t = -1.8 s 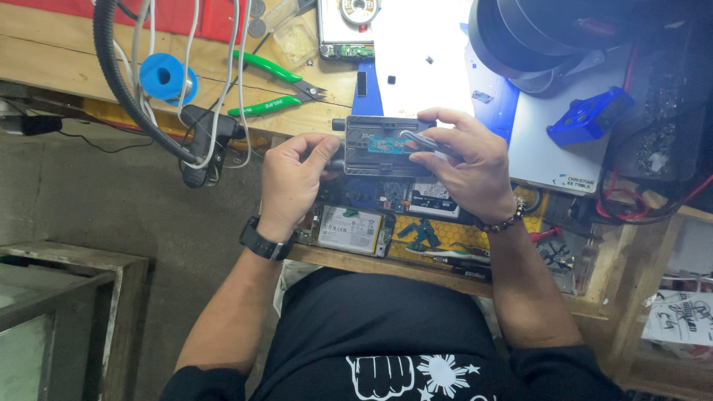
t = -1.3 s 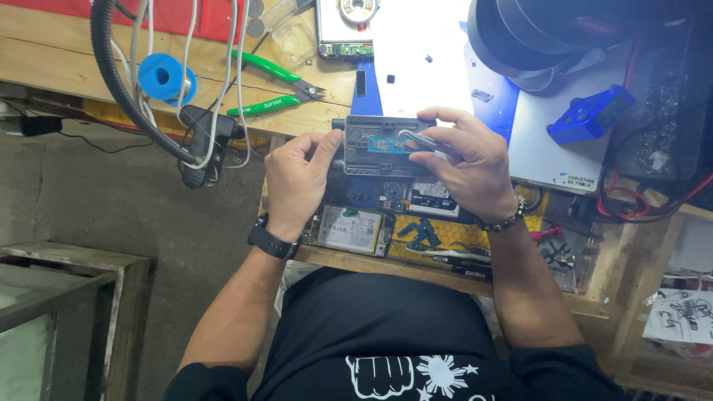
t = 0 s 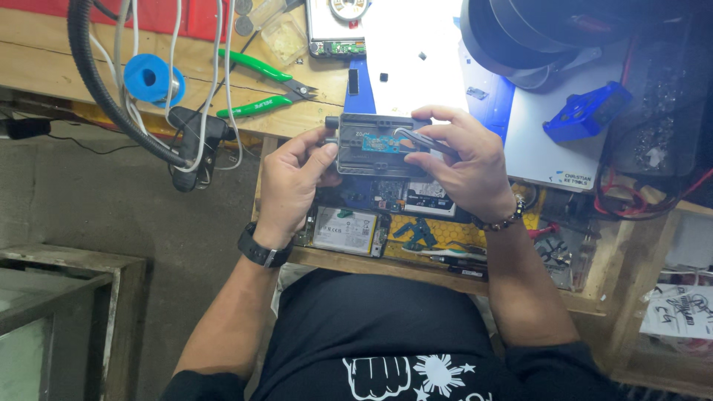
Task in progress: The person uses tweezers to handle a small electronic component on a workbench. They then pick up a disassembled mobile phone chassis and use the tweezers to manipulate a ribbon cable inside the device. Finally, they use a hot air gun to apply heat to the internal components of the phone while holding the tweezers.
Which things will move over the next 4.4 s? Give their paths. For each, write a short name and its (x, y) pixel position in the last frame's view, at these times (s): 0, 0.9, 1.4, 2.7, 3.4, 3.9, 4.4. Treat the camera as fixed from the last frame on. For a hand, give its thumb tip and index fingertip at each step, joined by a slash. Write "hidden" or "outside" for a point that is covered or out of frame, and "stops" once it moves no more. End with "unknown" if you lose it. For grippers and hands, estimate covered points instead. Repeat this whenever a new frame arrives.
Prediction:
left hand: (332, 147)/(335, 130) (333, 136)/(340, 150) (330, 144)/(334, 133) (328, 139)/(334, 129) (332, 130)/(339, 135) (332, 133)/(341, 134) (331, 148)/(340, 149)

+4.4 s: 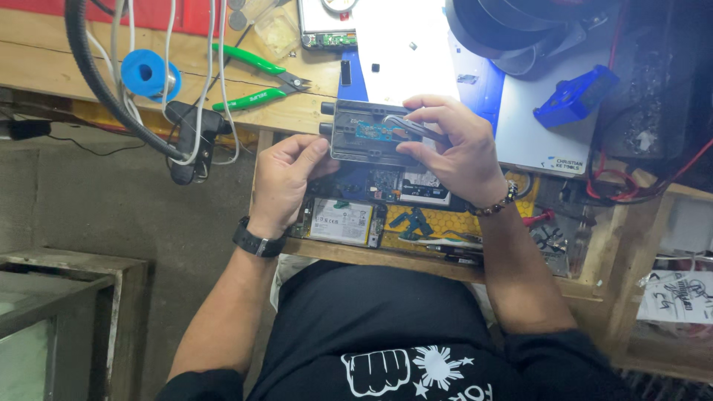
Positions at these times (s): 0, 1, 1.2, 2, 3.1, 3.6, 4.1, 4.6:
grey metal circuit board holder: (373, 133) (378, 120) (380, 118) (389, 111) stops
small blue circuit board: (379, 131) (388, 116) (393, 115) (399, 105) stops
curved metal tweezers: (416, 128) (476, 113) (481, 117) (500, 118) (481, 127) (465, 133) (462, 131) (459, 130)
left hand: (321, 142)/(329, 144) (346, 139)/(348, 136) (362, 152)/(317, 108) (382, 148)/(365, 70) (382, 143)/(371, 75) (375, 146)/(368, 71) (379, 147)/(366, 72) (379, 144)/(369, 85)
right hand: (402, 147)/(407, 118) (444, 142)/(469, 100) (474, 128)/(482, 109) (483, 125)/(509, 120) (485, 143)/(491, 136) (477, 150)/(478, 140) stops

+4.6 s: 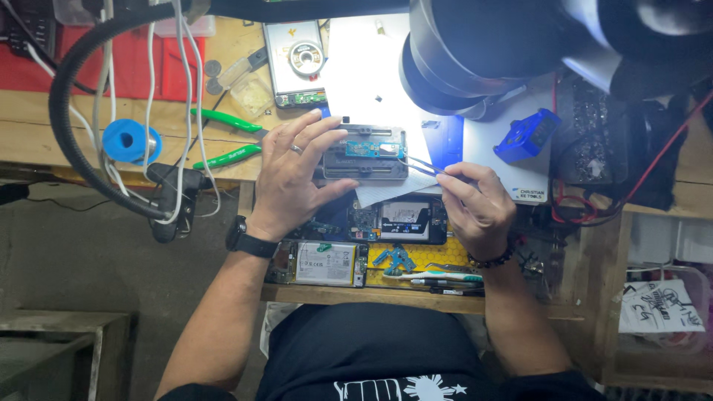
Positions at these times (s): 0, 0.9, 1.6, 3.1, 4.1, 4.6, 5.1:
curved metal tweezers: (428, 168) (412, 142) (420, 141) (425, 153) (410, 152) stops
left hand: (357, 186)/(342, 135) (348, 160)/(346, 144) (348, 163)/(346, 137) (360, 165)/(357, 145) (313, 152)/(308, 156) (317, 145)/(305, 158) (314, 157)/(312, 141)
right hand: (443, 185)/(440, 175) (392, 162)/(395, 135) (396, 163)/(400, 136) (396, 171)/(399, 142) (388, 165)/(391, 144) (390, 163)/(394, 142) (393, 164)/(398, 144)

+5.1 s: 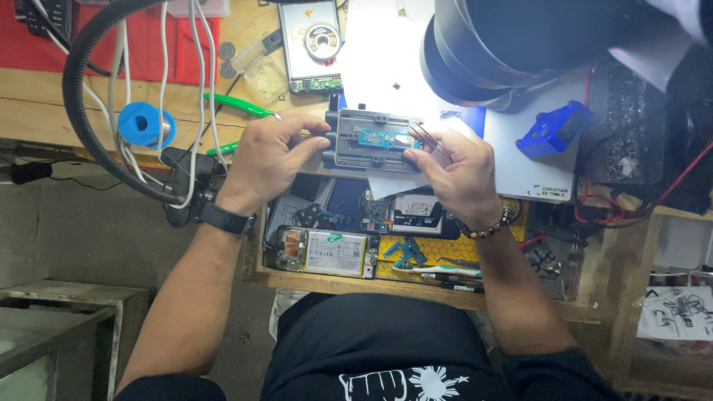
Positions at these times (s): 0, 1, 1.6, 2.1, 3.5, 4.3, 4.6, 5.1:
curved metal tweezers: (430, 139) (433, 129) (429, 132) (431, 129) (451, 158) (425, 141) (431, 141) (431, 143)
left hand: (326, 143)/(325, 126) (327, 128)/(321, 122) (325, 144)/(325, 128) (324, 141)/(322, 131) (386, 176)/(384, 141) (319, 147)/(321, 130) (321, 143)/(322, 132) (323, 140)/(322, 133)
right hand: (407, 153)/(414, 132) (408, 145)/(413, 121) (407, 150)/(411, 125) (408, 148)/(413, 125) (455, 160)/(468, 155) (412, 152)/(417, 128) (413, 148)/(418, 143) (412, 147)/(416, 142)

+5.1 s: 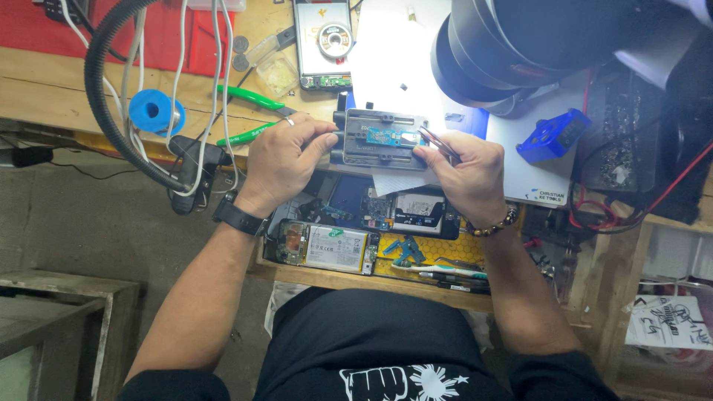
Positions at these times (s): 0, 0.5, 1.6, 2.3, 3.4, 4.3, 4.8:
grey metal circuit board holder: (383, 139) (379, 138) (378, 141) (378, 139) (377, 130) (373, 125) (373, 125)
small blue circuit board: (393, 137) (393, 136) (392, 138) (392, 136) (394, 130) (392, 121) (392, 121)
curved metal tweezers: (439, 145) (442, 141) (435, 145) (435, 145) (460, 161) (472, 155) (467, 162)
left hand: (334, 137)/(332, 130) (332, 140)/(332, 125) (337, 136)/(335, 130) (343, 130)/(333, 133) (390, 180)/(388, 138) unknown
right hand: (420, 148)/(424, 143) (420, 150)/(427, 129) (419, 147)/(423, 129) (419, 148)/(423, 128) (447, 163)/(452, 154) (471, 160)/(475, 149) (466, 166)/(472, 157)

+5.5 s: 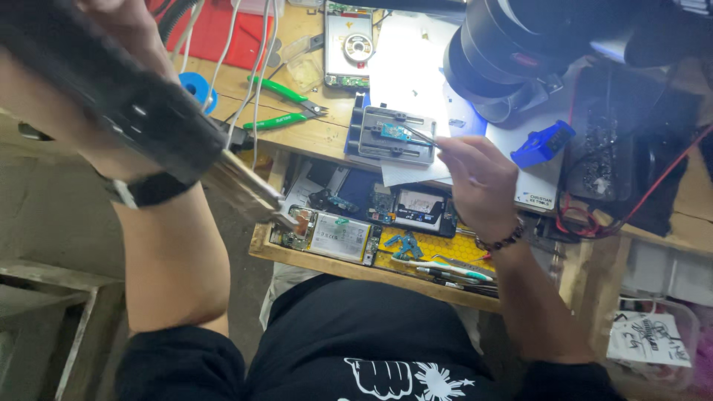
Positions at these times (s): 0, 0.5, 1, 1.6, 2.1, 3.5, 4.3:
curved metal tweezers: (426, 138) (326, 74) (323, 73) (325, 75) (344, 91) (453, 168) (454, 168)
black hot air gun: (128, 100) (114, 103) (122, 106) (110, 109) (118, 107) (391, 44) (403, 44)
left hand: outside (21, 112)/(130, 74) (49, 111)/(155, 92) (28, 117)/(146, 97) (42, 119)/(148, 98) (370, 50)/(381, 21) (381, 56)/(396, 28)
right hand: (440, 154)/(442, 140) (341, 82)/(342, 81) (339, 78)/(346, 85) (345, 80)/(350, 88) (356, 104)/(355, 97) (463, 177)/(469, 170) (463, 180)/(468, 172)

